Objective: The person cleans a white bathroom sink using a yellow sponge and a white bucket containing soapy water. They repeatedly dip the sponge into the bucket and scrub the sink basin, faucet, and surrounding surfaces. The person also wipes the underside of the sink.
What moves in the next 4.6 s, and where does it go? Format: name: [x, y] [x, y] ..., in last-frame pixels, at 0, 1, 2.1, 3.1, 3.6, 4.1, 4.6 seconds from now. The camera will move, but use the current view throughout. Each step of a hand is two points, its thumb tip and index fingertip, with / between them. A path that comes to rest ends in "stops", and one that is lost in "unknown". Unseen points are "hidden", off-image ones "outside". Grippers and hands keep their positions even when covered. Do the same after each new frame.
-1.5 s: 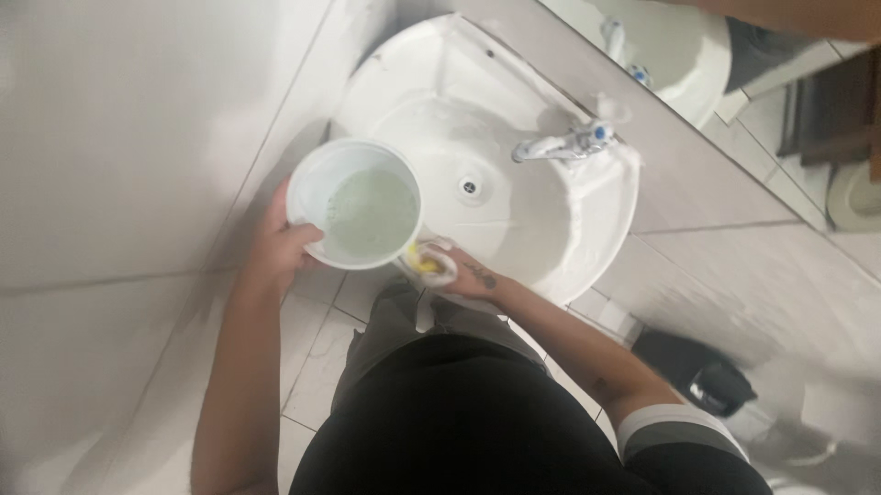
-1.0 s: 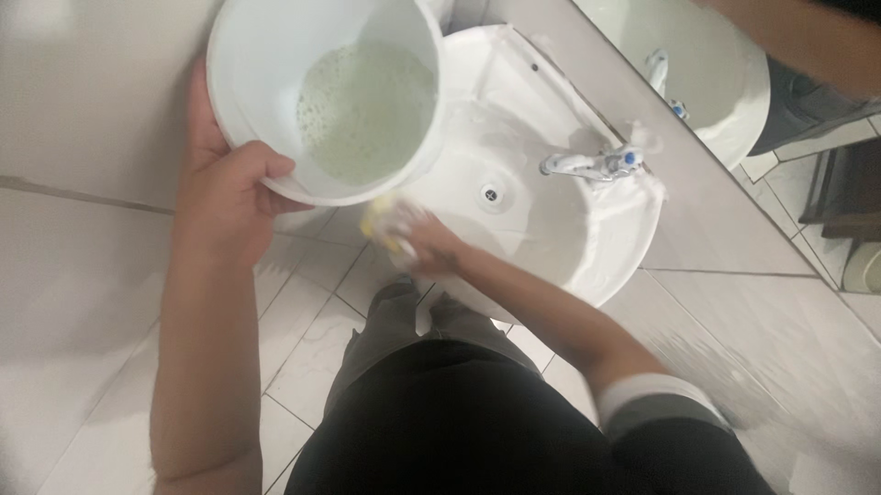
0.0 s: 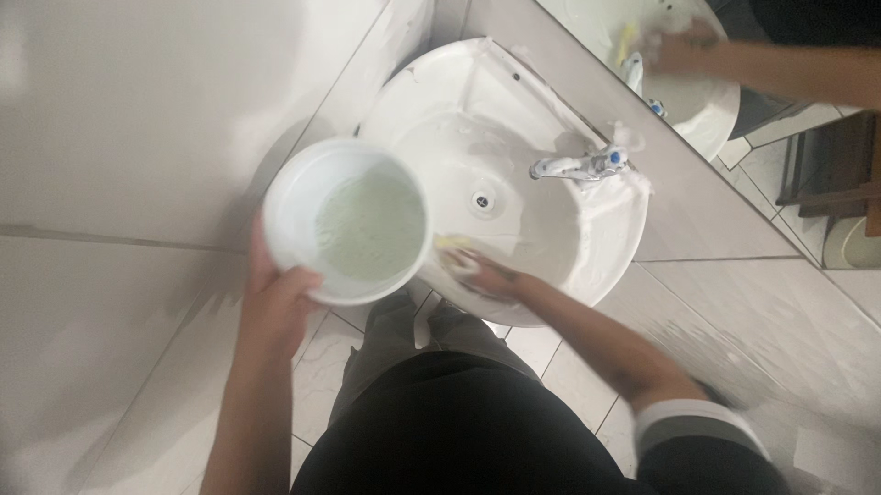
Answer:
white plastic bucket: [347, 221] [683, 259] [381, 177] [450, 52] [455, 35] stops
yellow and green sponge: [453, 253] [389, 185] [418, 88] [531, 127] [498, 97] [493, 98] [527, 169]
left hand: [316, 278]/[282, 198] [607, 273]/[629, 182] [341, 238]/[308, 164] [412, 108]/[366, 49] [460, 107]/[416, 37] [455, 209]/[459, 187] [442, 225]/[441, 217]
right hand: [454, 272]/[447, 246] [406, 278]/[403, 242] [410, 142]/[409, 106] [527, 154]/[523, 124] [513, 137]/[493, 108] [512, 127]/[496, 109] [518, 188]/[521, 156]

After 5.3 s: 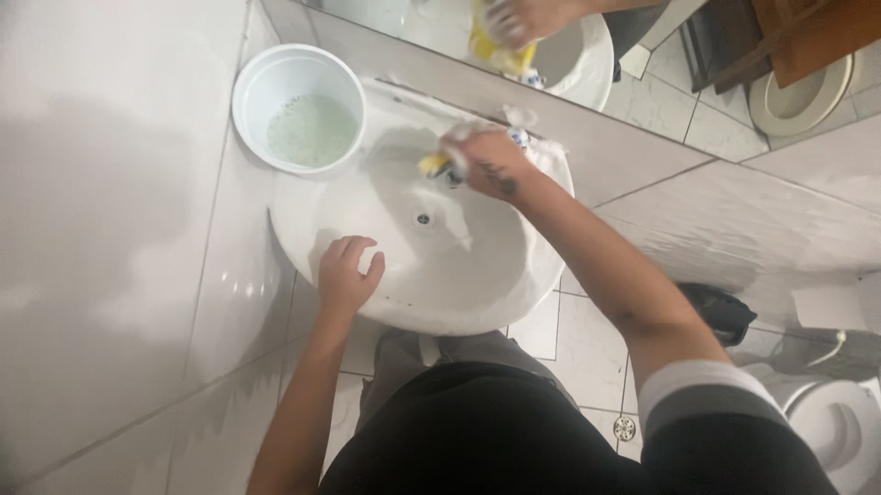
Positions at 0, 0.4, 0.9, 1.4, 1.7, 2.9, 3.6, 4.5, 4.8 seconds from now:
yellow and green sponge: [445, 162] [489, 137] [505, 118] [510, 124] [494, 149] [517, 146] [485, 186] [524, 163] [525, 159]
right hand: [467, 164]/[447, 146] [493, 154]/[496, 122] [500, 140]/[512, 130] [508, 145]/[519, 128] [485, 165]/[492, 136] [517, 134]/[524, 130] [503, 175]/[504, 174] [524, 161]/[526, 156] [526, 157]/[523, 152]

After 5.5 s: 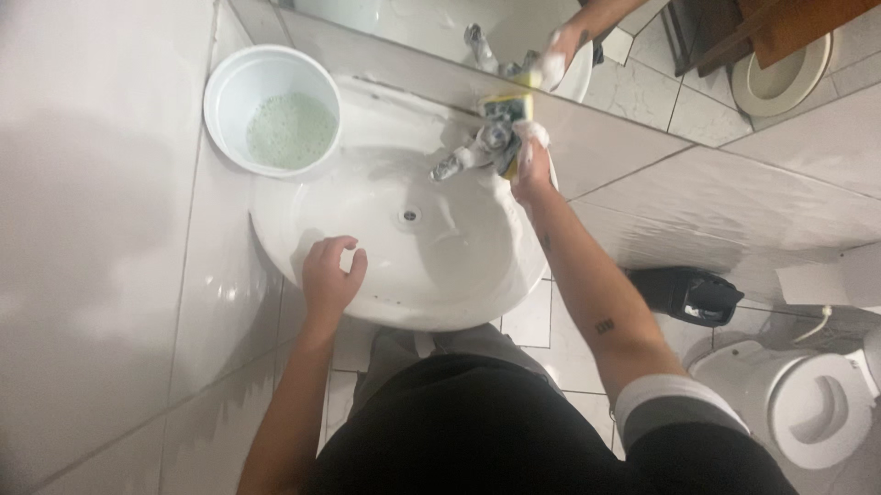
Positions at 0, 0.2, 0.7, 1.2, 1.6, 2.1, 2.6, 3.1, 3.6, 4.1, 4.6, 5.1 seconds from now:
yellow and green sponge: [511, 131] [508, 125] [501, 126] [496, 124] [478, 145] [444, 163] [446, 175] [408, 213] [539, 165] [559, 140] [498, 130] [521, 157]
right hand: [518, 127]/[507, 127] [513, 124]/[504, 122] [516, 127]/[504, 123] [512, 137]/[506, 128] [459, 176]/[464, 161] [430, 183]/[446, 175] [416, 194]/[439, 191] [417, 229]/[402, 210] [499, 171]/[507, 155] [551, 155]/[567, 137] [514, 155]/[515, 130] [527, 184]/[529, 158]

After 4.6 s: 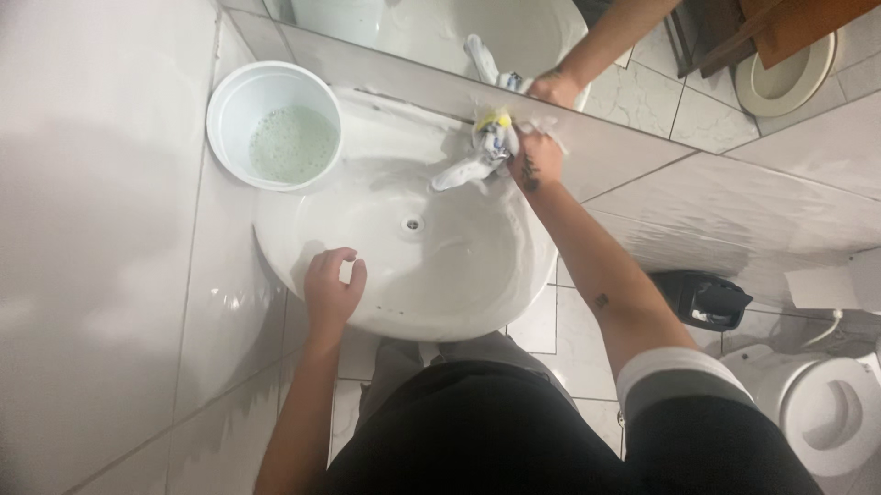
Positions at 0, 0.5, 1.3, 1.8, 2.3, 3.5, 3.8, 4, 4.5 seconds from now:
yellow and green sponge: [498, 132] [522, 159] [466, 181] [469, 217] [448, 274] [512, 251] [509, 235] [528, 228] [475, 285]
left hand: [358, 263]/[352, 256] [355, 260]/[349, 253] [354, 255]/[349, 247] [356, 256]/[351, 249] [353, 256]/[348, 249] [366, 248]/[362, 240] stops
right hand: [515, 156]/[515, 131] [528, 185]/[529, 159] [478, 203]/[464, 188] [462, 235]/[459, 225] [449, 296]/[441, 268] [497, 269]/[504, 239] [506, 247]/[504, 221] [522, 246]/[523, 217] [455, 298]/[463, 284]

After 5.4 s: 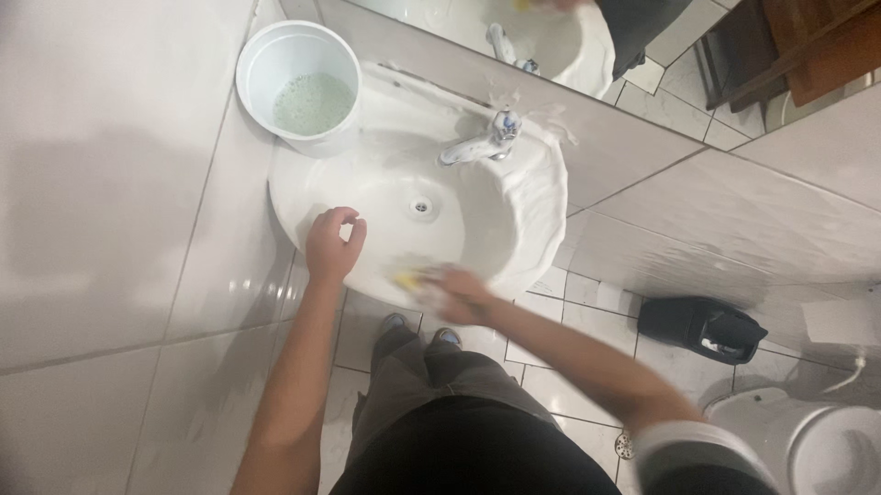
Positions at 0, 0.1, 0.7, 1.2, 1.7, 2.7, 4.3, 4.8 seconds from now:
yellow and green sponge: [416, 283] [475, 280] [522, 210] [486, 253] [306, 187] [472, 277] hidden [508, 257]
left hand: [360, 222]/[354, 215] [362, 221]/[355, 214] [356, 217]/[350, 211] [356, 215]/[350, 212] [351, 314]/[348, 309] [435, 272]/[433, 259] [446, 228]/[436, 242] [436, 256]/[433, 265]
right hand: [417, 300]/[412, 281] [464, 300]/[459, 284] [515, 233]/[516, 208] [477, 279]/[478, 256] [312, 224]/[301, 194] [454, 292]/[473, 264] unknown

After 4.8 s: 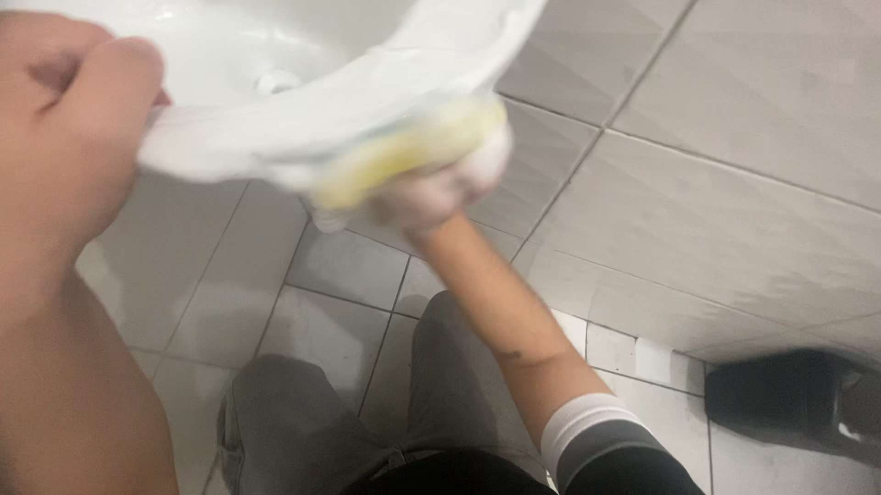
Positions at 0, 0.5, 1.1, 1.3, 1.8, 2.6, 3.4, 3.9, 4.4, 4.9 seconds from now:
yellow and green sponge: [406, 154] [543, 47] [460, 64] [326, 124] [327, 157] [419, 199] [174, 157] [454, 44] [594, 19] outside
left hand: [144, 73]/[167, 126] [134, 58]/[160, 129] [205, 36]/[201, 96] [242, 90]/[236, 87] [285, 182]/[214, 140] [367, 303]/[361, 282] [365, 290]/[363, 270] [350, 277]/[348, 261] [400, 179]/[332, 108] [382, 174]/[298, 100]
right hand: [474, 113]/[522, 67] [452, 104]/[511, 68] [425, 91]/[481, 58] [316, 175]/[307, 157] [281, 190]/[234, 179] [397, 235]/[388, 204] [270, 183]/[215, 161] [474, 109]/[509, 46] [553, 97]/[583, 35] [564, 24]/outside

